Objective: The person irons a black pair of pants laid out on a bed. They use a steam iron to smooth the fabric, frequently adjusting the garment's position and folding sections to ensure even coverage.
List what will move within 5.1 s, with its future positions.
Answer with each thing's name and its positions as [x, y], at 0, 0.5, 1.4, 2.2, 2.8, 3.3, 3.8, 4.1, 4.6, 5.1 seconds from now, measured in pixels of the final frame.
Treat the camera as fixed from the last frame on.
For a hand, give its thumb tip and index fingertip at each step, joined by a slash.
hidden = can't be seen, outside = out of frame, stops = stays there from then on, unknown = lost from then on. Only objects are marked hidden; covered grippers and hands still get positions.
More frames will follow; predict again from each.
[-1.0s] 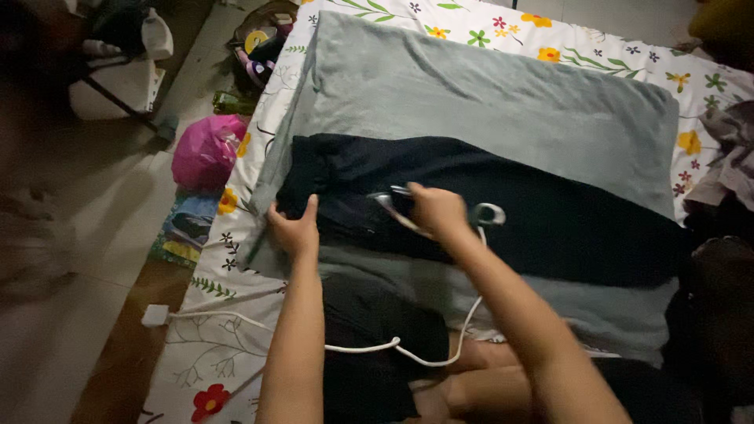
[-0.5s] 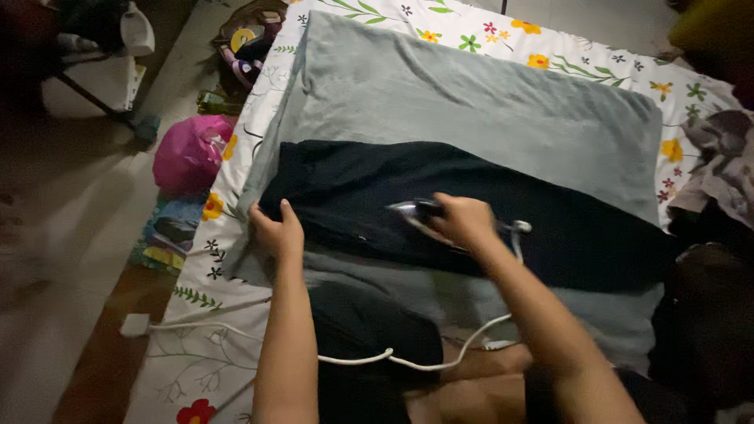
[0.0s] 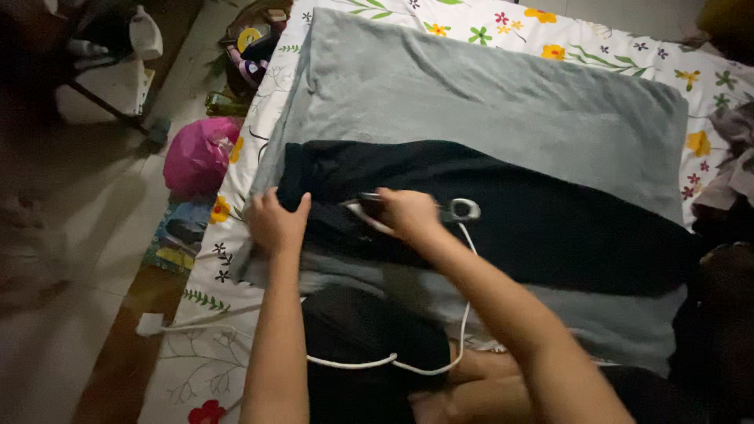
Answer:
steam iron with white cord: [397, 217] [481, 244] [625, 268] [585, 232] [476, 199] [569, 224] [450, 183] [489, 177] [438, 174] [445, 180]
left hand: [302, 197]/[275, 192] [297, 197]/[285, 180] [362, 211]/[353, 180] [411, 229]/[375, 180] [412, 237]/[373, 178] [414, 233]/[375, 179] [412, 219]/[388, 164] [394, 210]/[367, 159] [339, 187]/[335, 168] [340, 182]/[334, 173]
right hand: [378, 213]/[389, 201] [468, 238]/[471, 220] [624, 252]/[633, 236] [596, 221]/[602, 207] [475, 191]/[477, 181] [577, 209]/[591, 195] [452, 172]/[454, 165] [494, 165]/[498, 158] [433, 167]/[432, 151] [447, 168]/[450, 158]

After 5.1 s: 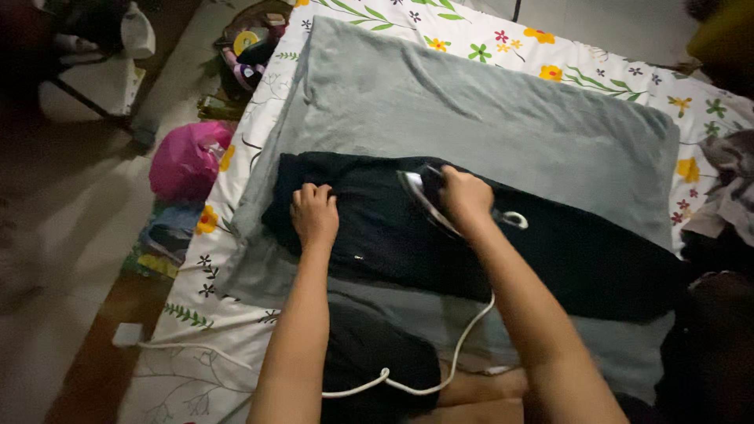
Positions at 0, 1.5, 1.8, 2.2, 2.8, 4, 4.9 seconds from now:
steam iron with white cord: [442, 201] [352, 184] [376, 209] [456, 252] [395, 245] [441, 258] [374, 221]
left hand: [334, 198]/[328, 189] [276, 208]/[259, 189] [266, 210]/[252, 193] [286, 221]/[253, 221] [295, 215]/[281, 209] [278, 206]/[273, 200] [270, 207]/[263, 202]
right hand: [444, 190]/[447, 180] [343, 173]/[347, 164] [371, 203]/[371, 191] [448, 243]/[446, 223] [392, 243]/[390, 226] [442, 252]/[440, 237] [365, 216]/[366, 206]

